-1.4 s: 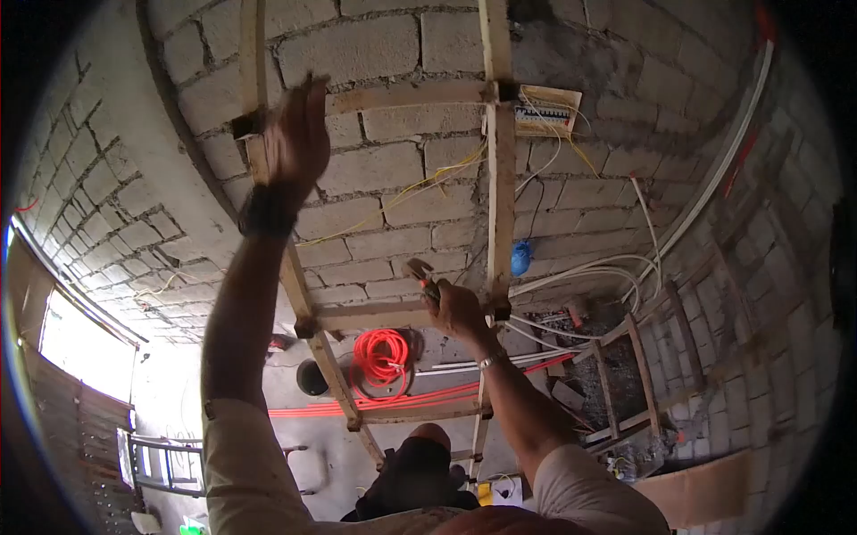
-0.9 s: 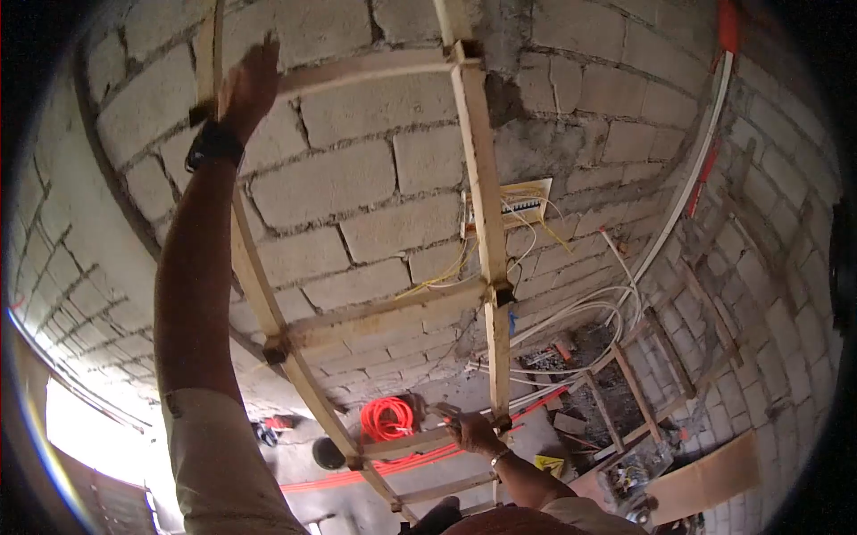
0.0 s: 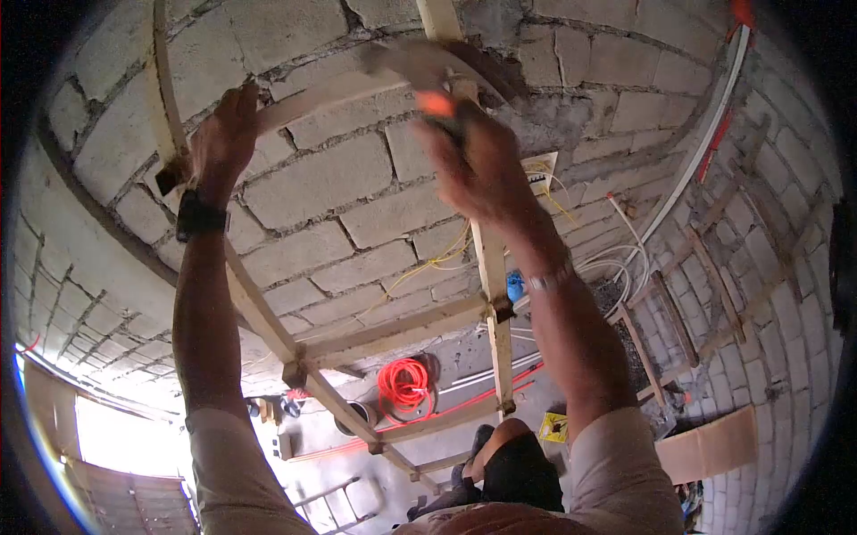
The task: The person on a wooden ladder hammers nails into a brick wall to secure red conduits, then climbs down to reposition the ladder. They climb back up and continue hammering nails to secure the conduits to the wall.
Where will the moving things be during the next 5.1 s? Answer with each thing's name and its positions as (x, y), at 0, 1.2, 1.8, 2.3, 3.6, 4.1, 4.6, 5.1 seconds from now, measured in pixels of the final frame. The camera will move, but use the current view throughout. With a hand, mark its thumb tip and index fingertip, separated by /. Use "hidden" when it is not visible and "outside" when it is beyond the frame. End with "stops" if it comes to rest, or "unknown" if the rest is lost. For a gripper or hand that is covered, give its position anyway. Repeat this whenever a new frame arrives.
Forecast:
claw hammer with orange and black handle: (434, 104) (341, 34) (338, 19) (342, 31) (350, 9) (342, 26) (343, 15) outside
left hand: (256, 100)/(251, 91) (242, 89)/(241, 95) outside unknown
right hand: (425, 129)/(425, 116) (336, 31)/(364, 52) (337, 14)/(357, 34) (343, 34)/(358, 44) outside/(366, 26) (344, 24)/(361, 42) (345, 12)/(355, 27) outside

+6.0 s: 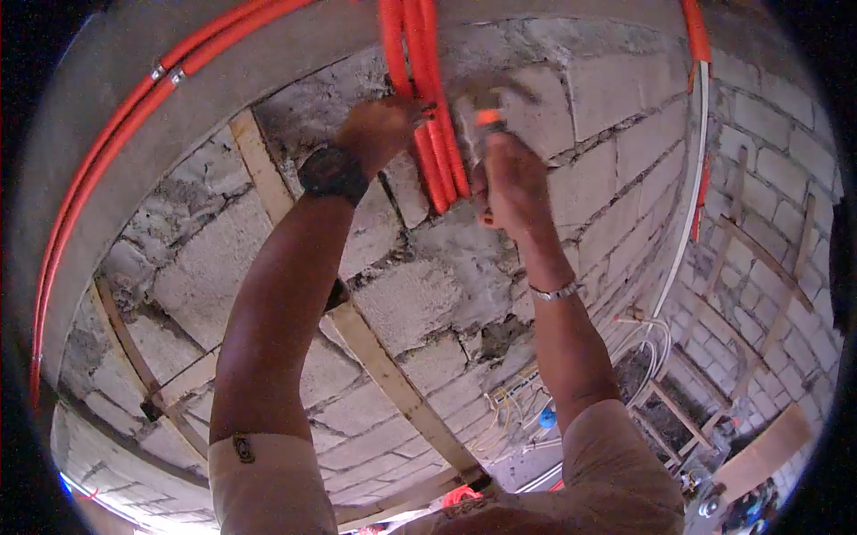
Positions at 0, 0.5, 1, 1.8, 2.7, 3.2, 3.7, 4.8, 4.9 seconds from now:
claw hammer with orange and black handle: (489, 120) (524, 136) (536, 179) (483, 131) (498, 135) (588, 109) (542, 126) (590, 83) (475, 120)
left hand: (422, 123)/(420, 109) (425, 121)/(415, 114) (415, 116)/(416, 105) (419, 113)/(408, 105) (411, 116)/(397, 91) stops
right hand: (493, 139)/(487, 152) (496, 157)/(492, 166) (541, 197)/(522, 207) (497, 151)/(497, 169) (495, 155)/(489, 177) (527, 136)/(511, 147) (509, 168)/(515, 168) (525, 120)/(514, 130) (497, 138)/(504, 149)

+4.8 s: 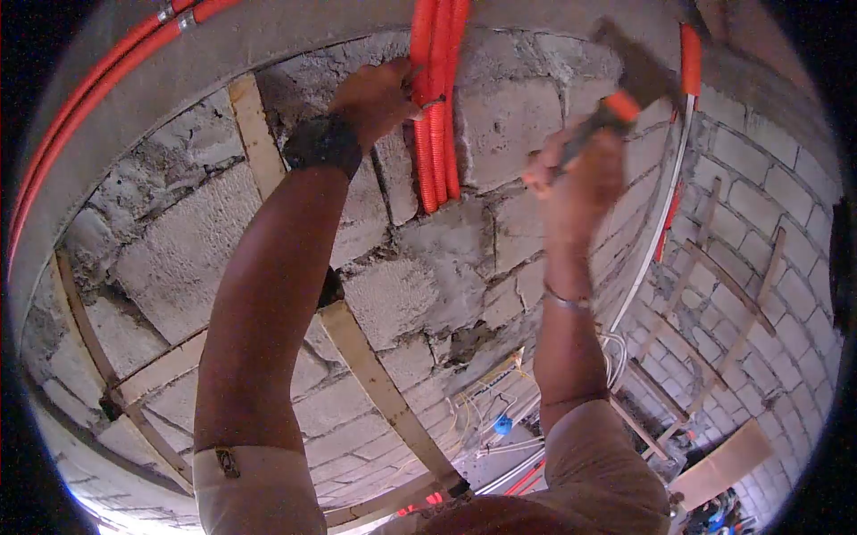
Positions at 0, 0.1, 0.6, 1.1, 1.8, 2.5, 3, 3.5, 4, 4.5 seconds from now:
claw hammer with orange and black handle: (617, 108) (492, 123) (583, 85) (476, 129) (647, 227) (413, 451) (397, 480) (385, 468) (384, 467) (375, 493)
left hand: (419, 107)/(414, 76) (420, 112)/(416, 79) (418, 109)/(413, 74) (419, 110)/(413, 78) (414, 111)/(410, 74) (406, 89)/(397, 77) (411, 67)/(398, 63) (94, 258)/(184, 239) (301, 521)/(300, 518) (303, 519)/(303, 524)
right hand: (551, 132)/(533, 139) (513, 144)/(515, 155) (562, 113)/(550, 139) (490, 165)/(498, 160) (645, 250)/(614, 246) (393, 458)/(392, 434) (388, 473)/(388, 457) (381, 467)/(384, 457) (377, 464)/(378, 462) (371, 512)/(373, 493)

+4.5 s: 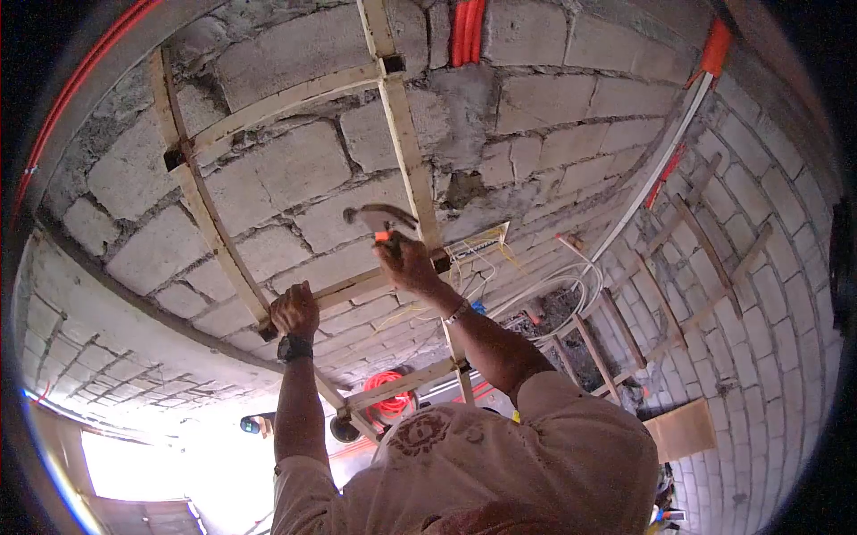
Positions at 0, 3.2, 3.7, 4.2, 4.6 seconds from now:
claw hammer with orange and black handle: (383, 235) hidden hidden (444, 416) (445, 415)

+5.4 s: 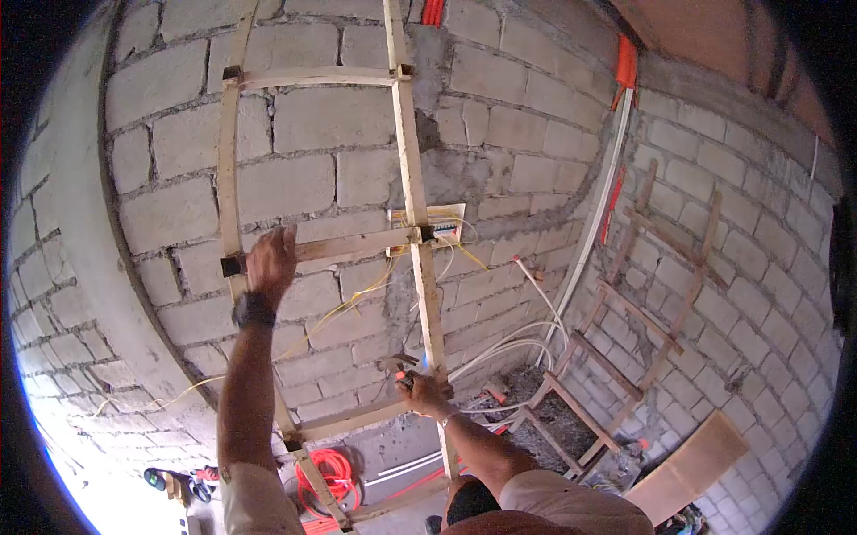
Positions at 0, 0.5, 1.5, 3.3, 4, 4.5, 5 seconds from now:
claw hammer with orange and black handle: (400, 376) (401, 374) (401, 374) hidden (421, 299) (369, 43) (353, 57)
pale wooden ladder: (341, 246) (333, 250) (335, 252) (396, 7) stops
left hand: (292, 243)/(288, 238) (343, 407)/(342, 404) (344, 413)/(345, 405) unknown

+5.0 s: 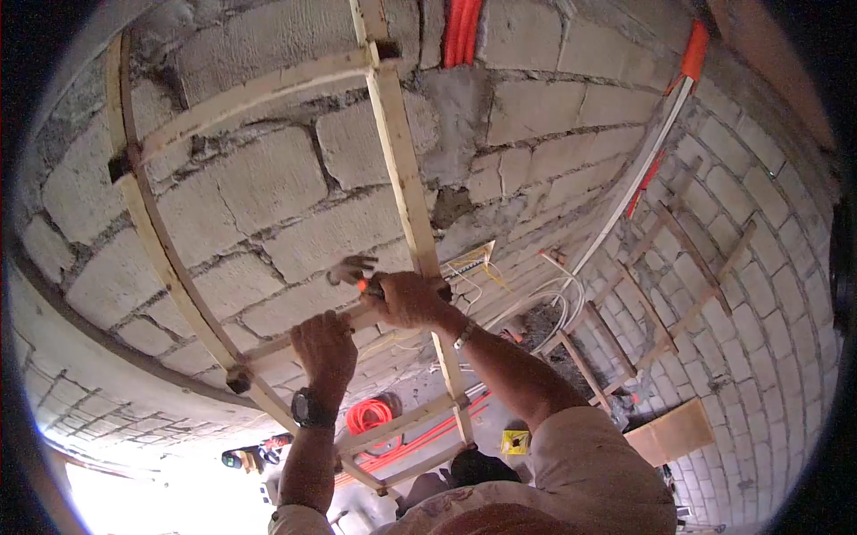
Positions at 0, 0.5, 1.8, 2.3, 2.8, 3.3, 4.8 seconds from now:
claw hammer with orange and black handle: (363, 284) (364, 285) (369, 290) (487, 90) (525, 8) (552, 6) (523, 7)
left hand: (344, 321)/(337, 326) (327, 92)/(332, 68) outside outside outside outside outside
right hand: (366, 298)/(377, 286) (367, 296)/(377, 287) (371, 295)/(379, 292) (492, 92)/(478, 129) (526, 1)/(510, 18) (540, 1)/(522, 13) (512, 6)/(510, 20)

